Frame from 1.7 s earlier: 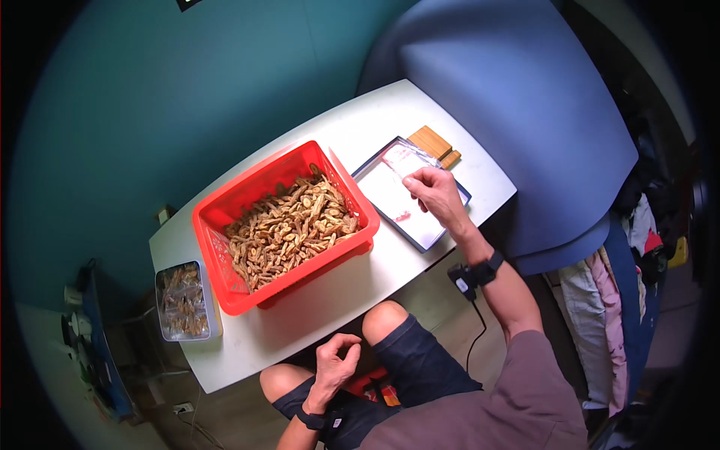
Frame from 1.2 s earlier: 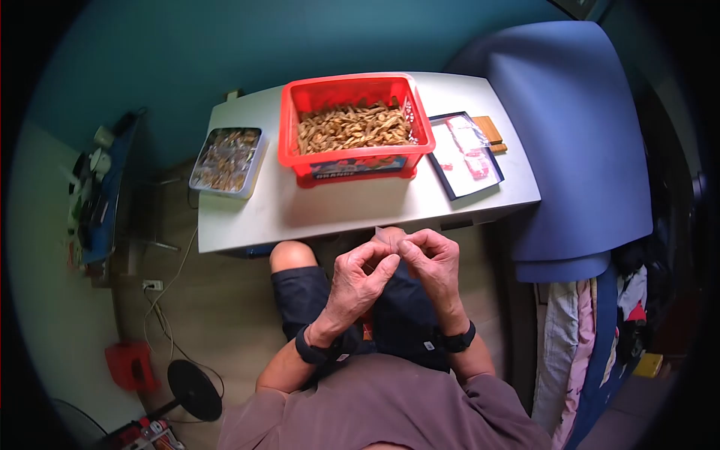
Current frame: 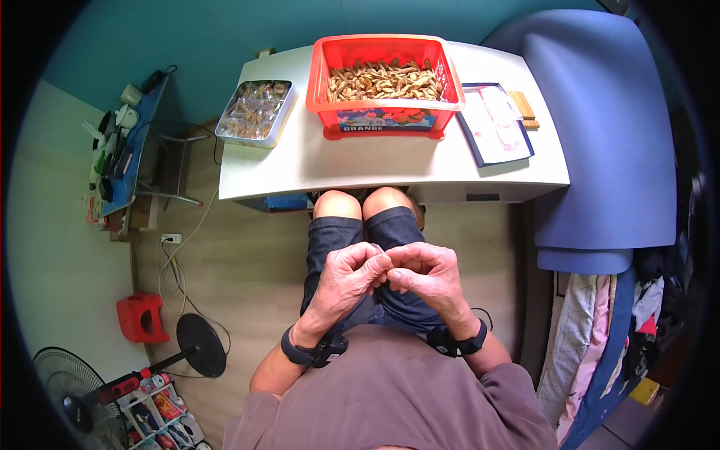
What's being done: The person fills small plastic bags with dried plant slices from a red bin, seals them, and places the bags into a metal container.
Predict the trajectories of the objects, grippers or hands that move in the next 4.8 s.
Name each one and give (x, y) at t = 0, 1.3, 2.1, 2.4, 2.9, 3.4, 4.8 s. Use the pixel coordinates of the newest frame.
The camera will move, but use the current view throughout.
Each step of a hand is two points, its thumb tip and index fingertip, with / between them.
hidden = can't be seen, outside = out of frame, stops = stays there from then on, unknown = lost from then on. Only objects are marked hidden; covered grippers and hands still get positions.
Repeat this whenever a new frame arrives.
small clear plastic zip bag: (382, 255) (388, 269) (383, 266) (382, 266) (387, 270) (388, 270) (392, 279)
left hand: (386, 260)/(386, 268) (397, 285)/(395, 287) (388, 280)/(389, 283) (388, 282)/(388, 286) (395, 290)/(390, 292) stops
right hand: (391, 271)/(387, 255) (402, 272)/(398, 276) (396, 282)/(389, 276) (396, 285)/(390, 281) (400, 290)/(393, 286) (401, 282)/(396, 289) (403, 293)/(400, 287)

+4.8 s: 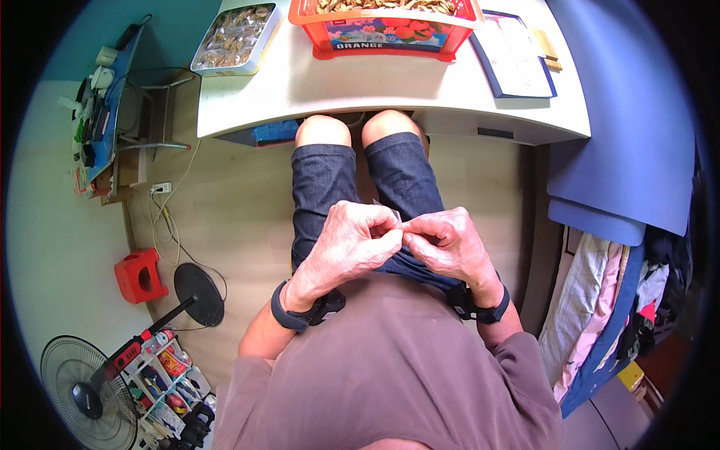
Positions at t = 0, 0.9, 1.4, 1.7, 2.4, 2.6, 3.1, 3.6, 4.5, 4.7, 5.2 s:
small clear plastic zip bag: (393, 218) (406, 230) (405, 232) (400, 239) (398, 254) (395, 252) (389, 245) (385, 233) (389, 217) stops
left hand: (397, 232)/(394, 236) (404, 248)/(402, 252) (404, 238)/(399, 241) (400, 238)/(396, 242) (391, 244)/(387, 254) (388, 244)/(384, 252) (388, 247)/(381, 250) (388, 241)/(379, 245) (396, 242)/(387, 241) (392, 235)/(388, 237) (387, 230)/(388, 237)
right hand: (406, 237)/(403, 229) (413, 244)/(415, 245) (416, 226)/(408, 203) (404, 227)/(396, 202) (395, 237)/(396, 235) (397, 241)/(396, 239) (397, 236)/(396, 222) (404, 232)/(407, 222) (395, 231)/(393, 237) stops

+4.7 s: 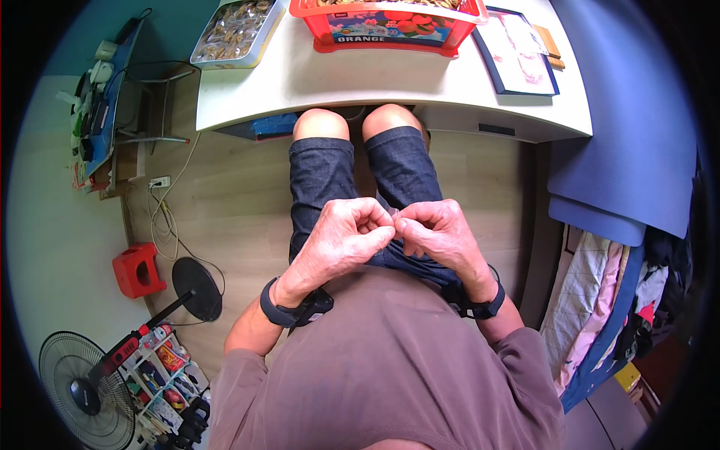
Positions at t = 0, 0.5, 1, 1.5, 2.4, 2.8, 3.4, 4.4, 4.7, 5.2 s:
small clear plastic zip bag: (389, 211) (386, 214) (383, 208) (385, 213) (398, 235) (401, 237) (404, 240) (407, 242) (402, 231) (408, 233)
left hand: (392, 230)/(388, 231) (387, 225)/(387, 231) (387, 222)/(387, 226) (389, 225)/(389, 231) (395, 245)/(391, 249) (397, 247)/(395, 251) (402, 239)/(397, 241) (403, 240)/(397, 244) (404, 244)/(400, 244) (406, 254)/(399, 252)
right hand: (397, 221)/(391, 229) (396, 221)/(391, 230) (394, 230)/(388, 224) (396, 229)/(391, 223) (405, 244)/(406, 243) (410, 244)/(409, 244) (416, 232)/(413, 223) (420, 232)/(424, 230) (410, 241)/(409, 239) (409, 248)/(411, 249)

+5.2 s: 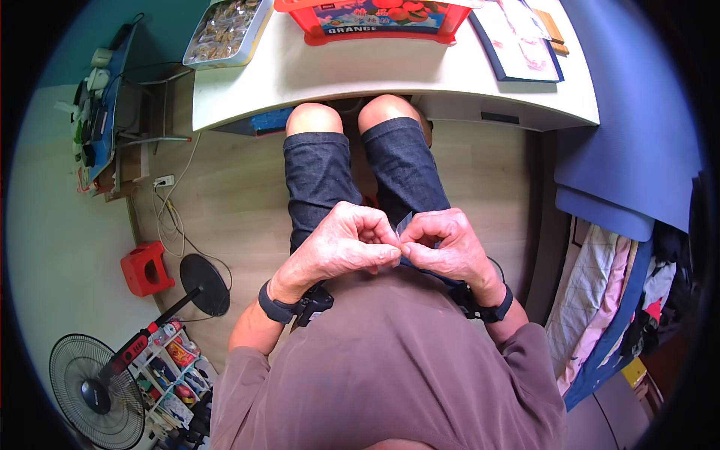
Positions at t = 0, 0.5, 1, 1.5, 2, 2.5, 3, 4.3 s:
left hand: (400, 253)/(394, 251) (396, 249)/(391, 249) (394, 234)/(393, 238) (392, 233)/(392, 236) (399, 232)/(397, 237) (403, 242)/(401, 246) (405, 236)/(401, 240) (407, 234)/(404, 239)
right hand: (404, 245)/(407, 247) (406, 243)/(405, 246) (406, 236)/(404, 239) (403, 234)/(402, 238) (407, 232)/(404, 238) (410, 245)/(410, 244) (419, 247)/(425, 235) (417, 236)/(420, 237)

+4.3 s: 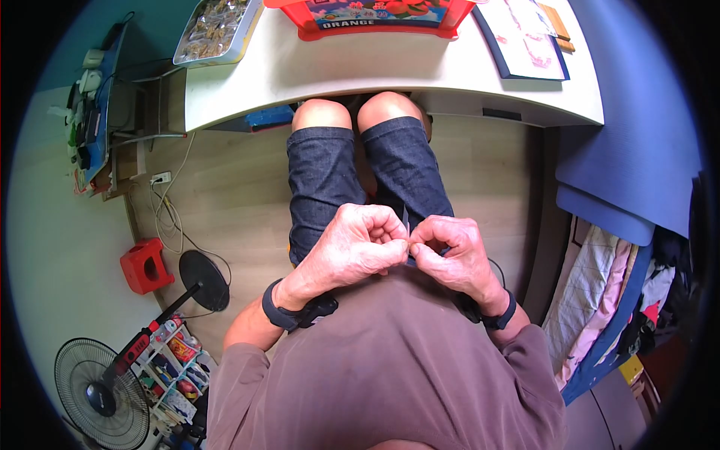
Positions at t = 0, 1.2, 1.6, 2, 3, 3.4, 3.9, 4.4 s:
right hand: (417, 244)/(419, 245) (412, 235)/(411, 238) (416, 230)/(415, 233) (422, 228)/(421, 231) (412, 242)/(417, 244) (414, 244)/(419, 247) (416, 258)/(421, 251) (406, 262)/(411, 249)

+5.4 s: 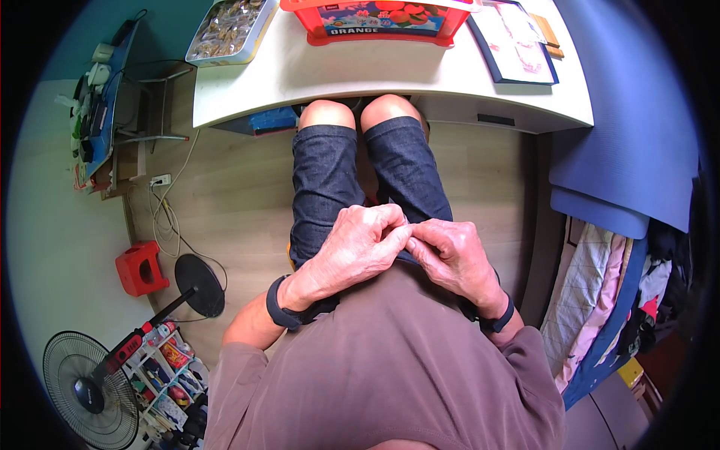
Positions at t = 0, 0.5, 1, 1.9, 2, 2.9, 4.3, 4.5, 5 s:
small clear plastic zip bag: (407, 225) (407, 216) (411, 224) (413, 222) (414, 222) (416, 234) (381, 154) (394, 121) (424, 62)
left hand: (406, 228)/(396, 233) (403, 234)/(394, 235) (395, 238)/(385, 240) (392, 245)/(389, 231) (397, 247)/(407, 206) (410, 264)/(418, 218) (408, 183)/(399, 170) (418, 145)/(400, 133) (424, 76)/(413, 71)
right hand: (408, 244)/(409, 235) (412, 241)/(417, 239) (422, 238)/(426, 239) (420, 237)/(424, 238) (423, 232)/(433, 238) (414, 239)/(426, 246) (417, 184)/(392, 154) (422, 156)/(397, 129) (434, 82)/(418, 59)

